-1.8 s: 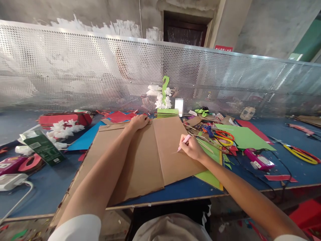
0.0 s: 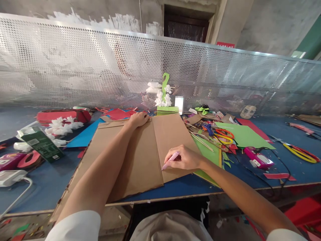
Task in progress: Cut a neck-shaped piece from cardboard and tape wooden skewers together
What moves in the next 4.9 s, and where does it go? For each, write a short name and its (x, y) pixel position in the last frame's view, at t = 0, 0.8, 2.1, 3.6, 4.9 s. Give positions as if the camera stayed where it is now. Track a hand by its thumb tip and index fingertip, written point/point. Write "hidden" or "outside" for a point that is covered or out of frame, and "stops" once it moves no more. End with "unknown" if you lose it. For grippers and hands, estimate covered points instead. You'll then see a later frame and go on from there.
pink marker pen: (171, 160) (179, 154) (185, 143) (181, 142) (173, 145)
right hand: (167, 164)/(166, 166) (176, 158)/(179, 162) (180, 146)/(183, 149) (177, 144)/(177, 147) (170, 148)/(170, 149)

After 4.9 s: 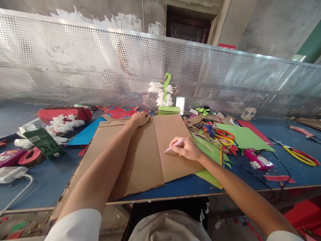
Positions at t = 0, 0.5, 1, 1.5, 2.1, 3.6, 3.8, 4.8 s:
pink marker pen: (175, 145) (174, 147) (172, 148) (171, 151) (171, 152) (183, 132) (182, 135) (190, 125)
left hand: (149, 115)/(148, 118) (149, 115)/(148, 118) (149, 115)/(148, 118) (149, 115)/(147, 118) (148, 115)/(147, 118) (149, 112)/(150, 111) (152, 113)/(156, 110) (176, 125)/(178, 126)
right hand: (171, 148)/(171, 149) (169, 150)/(170, 151) (166, 152)/(167, 153) (165, 154)/(167, 154) (166, 154)/(167, 154) (182, 133)/(180, 133) (181, 134)/(179, 135) (191, 126)/(189, 125)

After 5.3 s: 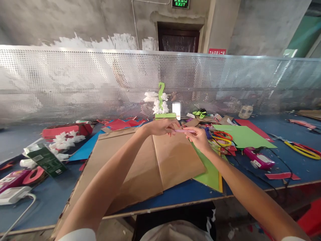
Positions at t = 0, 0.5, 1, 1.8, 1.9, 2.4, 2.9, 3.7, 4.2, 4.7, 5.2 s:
large brown cardboard sheet: (138, 165) (138, 165) (138, 165) (137, 160) (137, 158) (160, 99) (158, 108) (117, 113) (123, 109) (121, 108) (113, 112)
pink marker pen: (185, 131) (186, 128) (186, 127) hidden hidden hidden hidden (177, 135) stops
scissors with yellow and orange loop handles: (220, 139) (220, 139) (220, 139) (220, 139) (220, 139) (220, 139) (220, 139) (220, 139) (221, 140) (235, 133) (243, 133)
left hand: (172, 132)/(179, 129) (176, 128)/(178, 126) (156, 125)/(155, 127) (155, 115)/(154, 114) (154, 114)/(153, 111) (172, 154)/(173, 152) unknown
right hand: (184, 132)/(182, 130) (187, 128)/(184, 126) (194, 130)/(188, 128) (182, 138)/(180, 136) (182, 139)/(180, 136) (202, 117)/(201, 115) (194, 119)/(192, 117) (212, 132)/(210, 131) (217, 139)/(213, 133) (235, 134)/(230, 127) (238, 131)/(240, 125)

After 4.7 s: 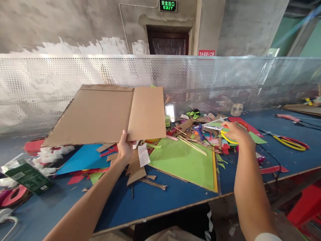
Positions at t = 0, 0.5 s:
large brown cardboard sheet: (110, 115) (102, 120)
scissors with yellow and orange loop handles: (227, 132) (234, 131)
right hand: (227, 133)/(223, 126) (230, 130)/(231, 124)

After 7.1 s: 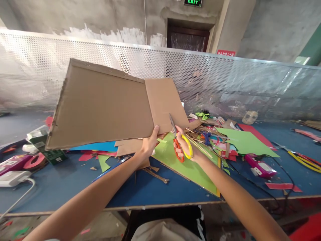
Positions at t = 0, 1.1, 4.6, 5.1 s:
large brown cardboard sheet: (120, 108) (117, 105) (153, 117) (155, 128)
scissors with yellow and orange loop handles: (179, 139) (179, 139) (215, 143) (205, 129)
left hand: (158, 126)/(159, 127) (160, 125)/(162, 132) (136, 125)/(138, 123) unknown
right hand: (176, 132)/(173, 128) (175, 135)/(177, 132) (216, 139)/(208, 138) (197, 134)/(200, 129)

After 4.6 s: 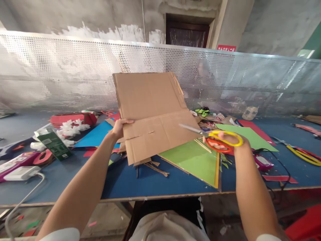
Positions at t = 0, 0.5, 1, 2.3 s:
large brown cardboard sheet: (153, 114) (155, 124) (160, 119) (170, 99)
scissors with yellow and orange loop handles: (213, 137) (204, 125) (211, 121) (201, 126)
right hand: (213, 134)/(207, 133) (196, 129)/(199, 125) (196, 123)/(201, 121) (191, 125)/(198, 123)

